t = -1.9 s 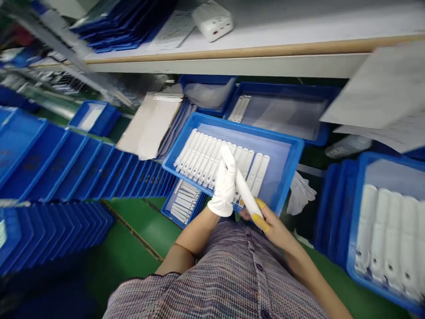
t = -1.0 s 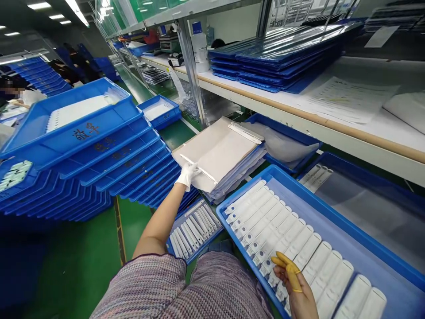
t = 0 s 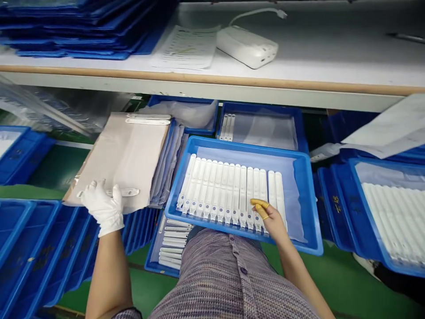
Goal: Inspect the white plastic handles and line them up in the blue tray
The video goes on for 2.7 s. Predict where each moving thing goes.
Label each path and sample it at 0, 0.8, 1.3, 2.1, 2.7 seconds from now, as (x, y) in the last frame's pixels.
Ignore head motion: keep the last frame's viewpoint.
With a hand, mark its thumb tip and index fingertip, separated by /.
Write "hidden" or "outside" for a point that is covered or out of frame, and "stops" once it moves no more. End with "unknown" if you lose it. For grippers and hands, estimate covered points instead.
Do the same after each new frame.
left hand: (117, 187)/(106, 179) (195, 160)/(197, 154) (205, 162)/(209, 154) (226, 170)/(233, 159) (247, 175)/(255, 165)
right hand: (255, 204)/(251, 200) (298, 211)/(297, 207) (296, 210)/(294, 207) (295, 209)/(292, 206) (296, 208)/(291, 204)

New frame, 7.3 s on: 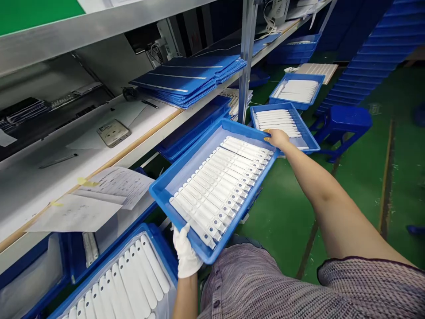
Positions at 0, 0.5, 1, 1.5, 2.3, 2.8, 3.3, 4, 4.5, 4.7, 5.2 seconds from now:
blue tray of white handles: (116, 288) (116, 288) (116, 288) outside (116, 316) (96, 300) outside outside (135, 286) (131, 287) (121, 293)
blue tray of white handles: (218, 184) (230, 175) (212, 190) stops
white plastic handle: hidden hidden (134, 280) (134, 280) (134, 280) (134, 280) (134, 280) (134, 280) outside outside outside
left hand: (187, 225)/(182, 214) (194, 217)/(189, 208) (167, 300)/(175, 298) outside (94, 271)/(96, 266) outside outside outside outside outside outside

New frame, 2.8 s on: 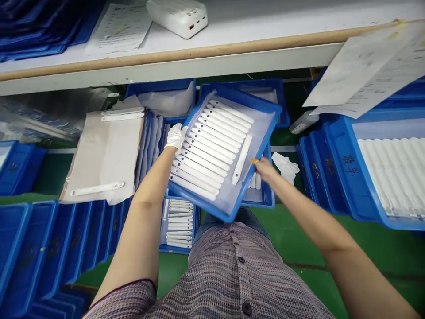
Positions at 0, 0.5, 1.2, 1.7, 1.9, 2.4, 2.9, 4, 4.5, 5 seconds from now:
blue tray of white handles: (220, 151) (226, 161) (222, 165) (227, 164) (226, 162) (224, 160) (212, 167) stops
white plastic handle: (226, 124) (226, 124) (226, 124) (190, 173) (192, 172) (193, 168) (178, 164) (108, 170) (70, 168) (85, 174)
left hand: (188, 128)/(187, 129) (218, 189)/(214, 195) (200, 205)/(205, 210) (188, 159)/(191, 159) (199, 150)/(194, 151) (195, 164)/(197, 170) (173, 152)/(184, 153) (106, 164)/(100, 164) (73, 173)/(78, 170) unknown

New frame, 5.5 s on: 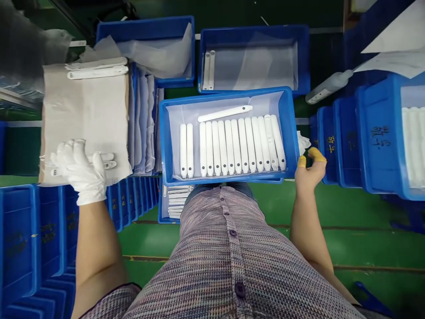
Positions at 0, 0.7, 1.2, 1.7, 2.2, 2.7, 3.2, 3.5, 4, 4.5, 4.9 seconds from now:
white plastic handle: (90, 158) (79, 164) stops
white plastic handle: (183, 151) (183, 151) (183, 151) (183, 151) (183, 151) (183, 151) (186, 146) (186, 155) (165, 142) (179, 149) (181, 149)
white plastic handle: (190, 151) (190, 151) (190, 151) (190, 151) (190, 151) (196, 150) (190, 146) (183, 151) (191, 132) (194, 144) (195, 140)
left hand: (107, 155)/(90, 141) (171, 160)/(167, 157) (168, 158)/(165, 156) unknown
right hand: (299, 157)/(306, 149) (284, 167)/(286, 158) (290, 162)/(286, 161) (298, 155)/(295, 154) (240, 136)/(235, 134) (187, 126)/(187, 123) (180, 113)/(183, 116) (184, 145)/(184, 132) (197, 131)/(195, 123) (198, 137)/(196, 134) (200, 136)/(196, 134)

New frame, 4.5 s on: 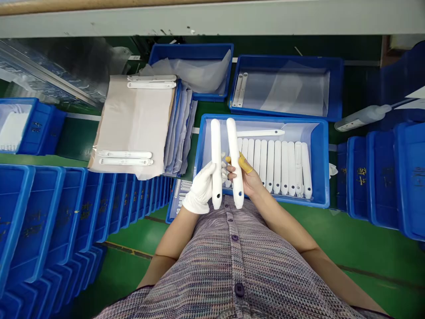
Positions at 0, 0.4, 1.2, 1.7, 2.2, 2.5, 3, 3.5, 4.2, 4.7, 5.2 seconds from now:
white plastic handle: (216, 163) (217, 164) (216, 165) (207, 165) (205, 154) (198, 161) (181, 178) (188, 176) (197, 177) (190, 184) (185, 193)
white plastic handle: (235, 163) (238, 161) (232, 164) (225, 160) (234, 157) (226, 148) (202, 152) stops
left hand: (218, 164)/(224, 156) (215, 162)/(224, 157) (218, 162)/(223, 154) (208, 165)/(222, 164) (206, 149)/(204, 138) (200, 152)/(202, 148) (184, 166)/(184, 165) (181, 157)/(175, 146) (173, 162)/(178, 153) (174, 167)/(175, 160) (170, 178)/(172, 171)
right hand: (237, 157)/(234, 153) (239, 157)/(235, 154) (230, 168)/(230, 154) (226, 174)/(223, 162) (234, 159)/(233, 145) (224, 153)/(229, 138) (201, 161)/(201, 150) (204, 182)/(204, 188) (216, 181)/(215, 177) unknown

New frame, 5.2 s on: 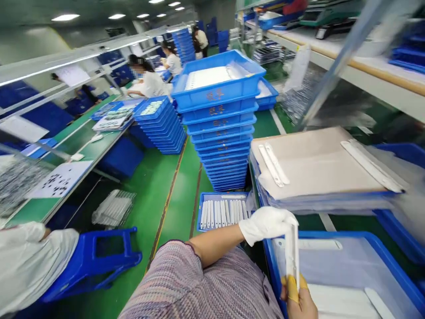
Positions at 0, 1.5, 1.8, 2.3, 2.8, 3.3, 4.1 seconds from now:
white plastic handle: (292, 257) outside stops
white plastic handle: hidden (313, 293) (327, 302) (348, 308) outside outside outside
left hand: (291, 227)/(296, 226) (294, 260)/(302, 263) (310, 274)/(324, 270) outside outside (372, 318)/outside outside

